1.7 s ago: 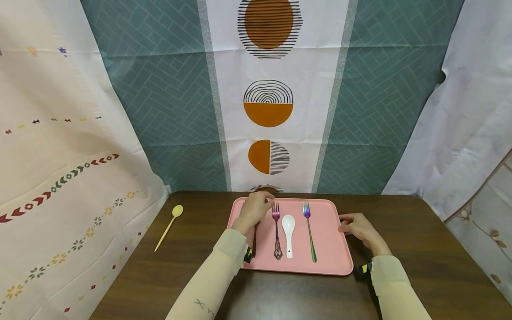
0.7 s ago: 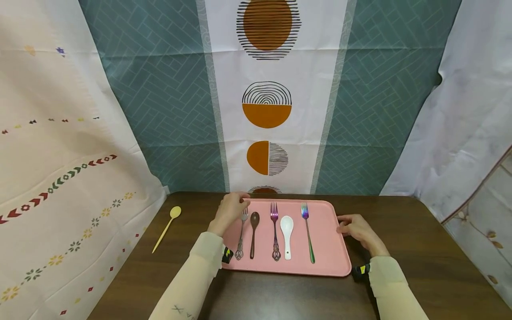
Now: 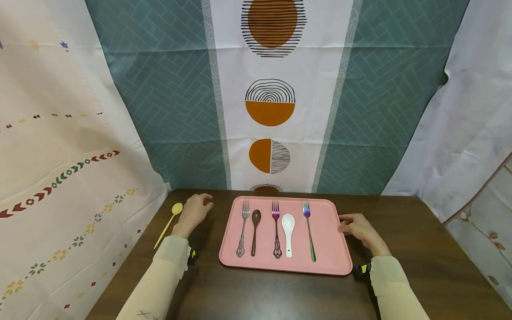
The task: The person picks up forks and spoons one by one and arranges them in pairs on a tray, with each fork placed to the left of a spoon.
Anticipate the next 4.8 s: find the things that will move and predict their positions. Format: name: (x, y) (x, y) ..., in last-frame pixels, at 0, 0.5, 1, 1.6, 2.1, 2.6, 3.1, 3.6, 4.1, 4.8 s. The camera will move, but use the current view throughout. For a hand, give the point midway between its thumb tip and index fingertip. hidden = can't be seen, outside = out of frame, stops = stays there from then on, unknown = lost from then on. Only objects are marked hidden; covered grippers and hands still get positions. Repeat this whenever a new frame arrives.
yellow long-handled spoon: (168, 225) (168, 225) (168, 225) (169, 224) (170, 223) (171, 224) (177, 222) (188, 221) (190, 220) (205, 217)
left hand: (209, 201) (187, 208) (175, 214) (170, 218) (169, 219) (170, 218) (177, 216) (186, 215) (189, 214) (205, 211)

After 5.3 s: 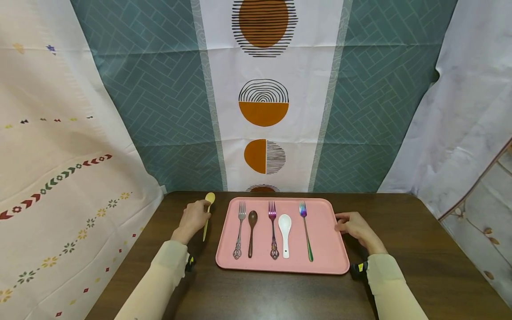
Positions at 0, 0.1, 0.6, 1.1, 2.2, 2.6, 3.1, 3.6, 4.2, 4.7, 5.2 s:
yellow long-handled spoon: (207, 215) (210, 215) (221, 212) (236, 210) (263, 210) (274, 212) (287, 215) (303, 222) (313, 228) (317, 232) (319, 233)
left hand: (207, 209) (209, 209) (222, 205) (237, 203) (264, 204) (276, 207) (289, 210) (305, 219) (313, 224) (315, 229) (317, 227)

